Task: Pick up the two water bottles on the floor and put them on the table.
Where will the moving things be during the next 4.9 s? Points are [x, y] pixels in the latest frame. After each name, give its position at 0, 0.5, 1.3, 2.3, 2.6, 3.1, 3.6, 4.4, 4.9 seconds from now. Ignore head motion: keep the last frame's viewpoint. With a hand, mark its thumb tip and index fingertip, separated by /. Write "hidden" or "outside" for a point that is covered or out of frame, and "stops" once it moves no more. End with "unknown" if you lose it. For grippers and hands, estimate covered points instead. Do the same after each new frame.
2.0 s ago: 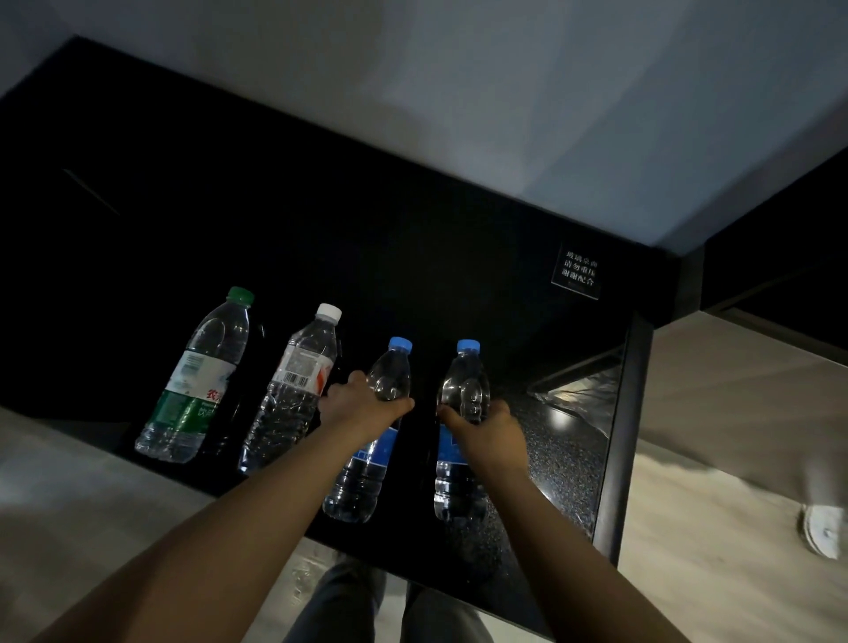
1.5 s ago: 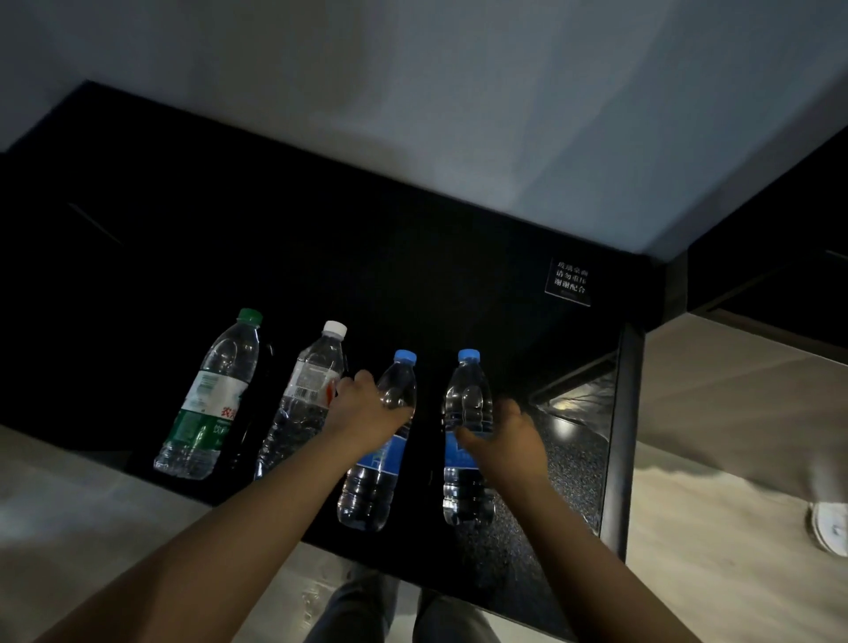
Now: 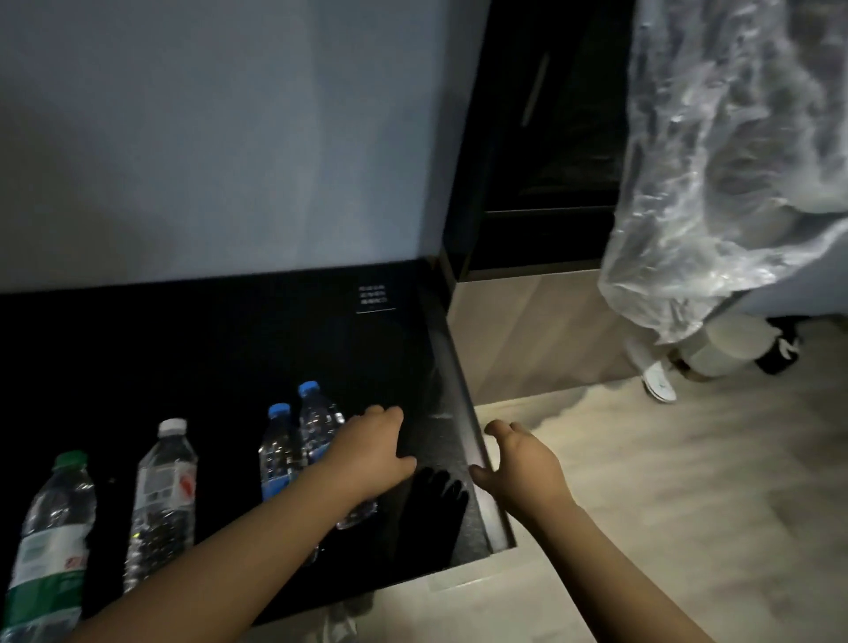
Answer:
left hand: [419, 454]/[405, 417] [690, 511]/[664, 466] outside outside outside outside outside outside outside
right hand: [467, 461]/[484, 426] [735, 538]/[739, 502] outside outside outside outside outside outside outside

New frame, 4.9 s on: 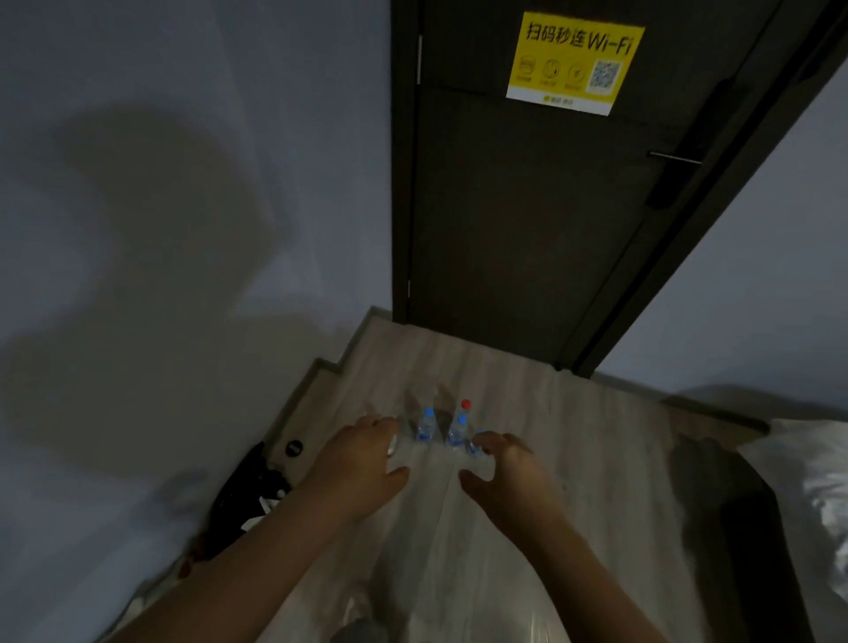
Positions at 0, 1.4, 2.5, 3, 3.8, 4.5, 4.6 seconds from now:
green-capped water bottle with green and white label: [392, 444] [392, 444] [392, 444] [388, 439] [385, 440] [375, 370] [372, 342]
blue-capped water bottle with blue label: [427, 426] [427, 426] [427, 426] [427, 425] [430, 428] [431, 349] [432, 321]
left hand: [412, 464]/[401, 424] [393, 425]/[383, 415] [394, 451]/[374, 430] [395, 443]/[386, 431] [391, 444]/[390, 436] [388, 369]/[380, 356] [385, 343]/[378, 328]
right hand: [457, 469]/[469, 431] [428, 426]/[436, 410] [427, 443]/[435, 432] [421, 432]/[431, 420] [422, 435]/[427, 425] [419, 360]/[430, 348] [417, 333]/[429, 318]

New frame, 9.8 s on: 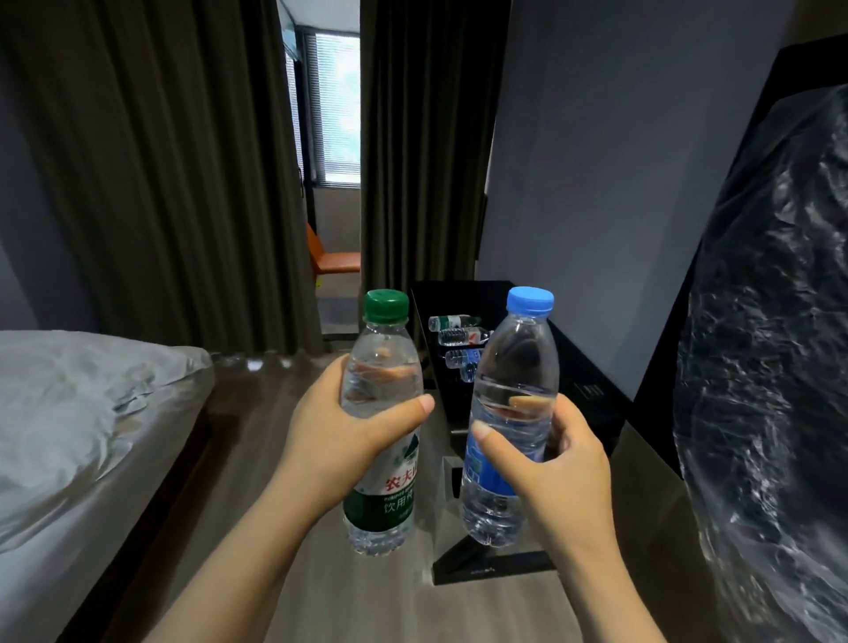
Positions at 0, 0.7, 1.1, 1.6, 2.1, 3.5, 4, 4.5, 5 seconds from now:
green-capped water bottle with green and white label: [382, 424] [393, 303] [426, 290] [475, 283] [493, 283] [529, 343] [528, 354] [528, 358] [530, 348]
blue-capped water bottle with blue label: [510, 419] [451, 308] [474, 296] [521, 289] [528, 294] [558, 359] [560, 364] [559, 368] [554, 359]
left hand: [432, 404]/[402, 369] [417, 296]/[408, 284] [443, 282]/[440, 276] [492, 276]/[488, 273] [508, 276]/[504, 274] [545, 337]/[538, 340] [546, 349]/[533, 348] [544, 352]/[529, 350] [538, 343]/[525, 339]
right hand: [471, 433]/[500, 399] [434, 318]/[451, 303] [461, 301]/[476, 293] [511, 293]/[525, 288] [519, 297]/[532, 293] [550, 352]/[561, 354] [554, 350]/[562, 365] [552, 354]/[570, 370] [553, 349]/[575, 361]

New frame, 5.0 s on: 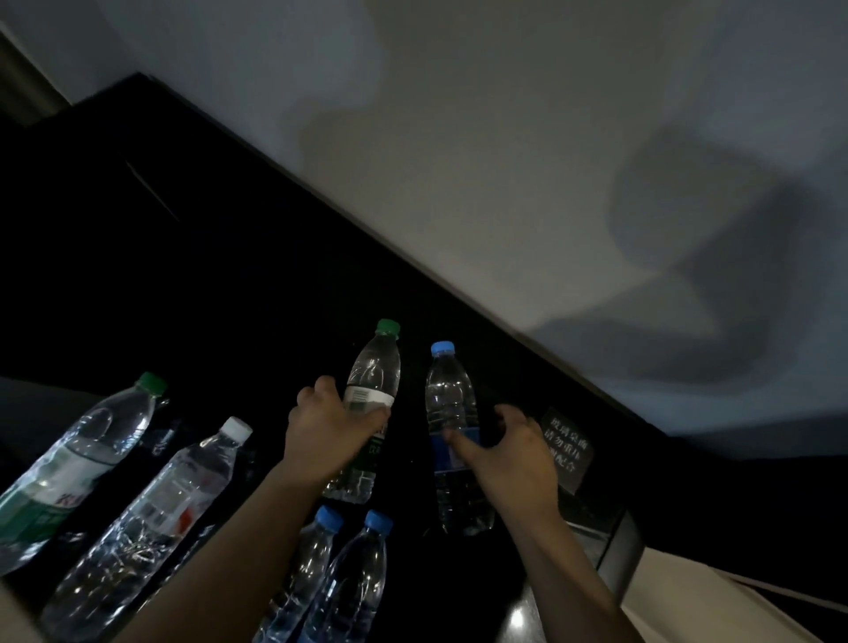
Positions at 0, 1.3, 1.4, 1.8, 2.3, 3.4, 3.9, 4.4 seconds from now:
green-capped water bottle with green and white label: [367, 412] [382, 423] [382, 423] [382, 423] hidden hidden hidden hidden
blue-capped water bottle with blue label: [456, 439] [456, 494] [456, 494] [456, 494] hidden hidden hidden hidden
left hand: [388, 407]/[333, 380] outside outside outside unknown
right hand: [447, 429]/[497, 399] outside outside unknown

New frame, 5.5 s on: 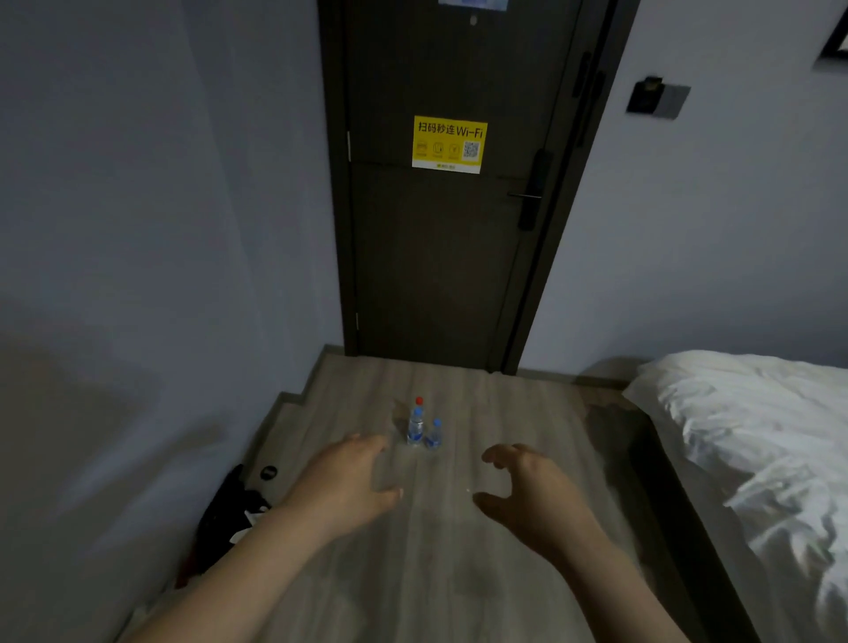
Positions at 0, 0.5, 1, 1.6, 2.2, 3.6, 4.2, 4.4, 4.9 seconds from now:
blue-capped water bottle with blue label: [416, 428] [416, 428] [416, 428] [416, 428] [416, 428] [416, 427] [430, 446] stops
left hand: [408, 485]/[398, 447] [385, 353]/[380, 340] [402, 320]/[393, 313] [401, 350]/[392, 347] [393, 420]/[388, 414] [389, 437]/[388, 431] [416, 421]/[411, 413] stops
right hand: [470, 491]/[476, 448] [434, 371]/[442, 349] [449, 332]/[452, 319] [440, 354]/[444, 344] [422, 417]/[428, 405] [409, 428]/[416, 417] [422, 446]/[430, 432] stops

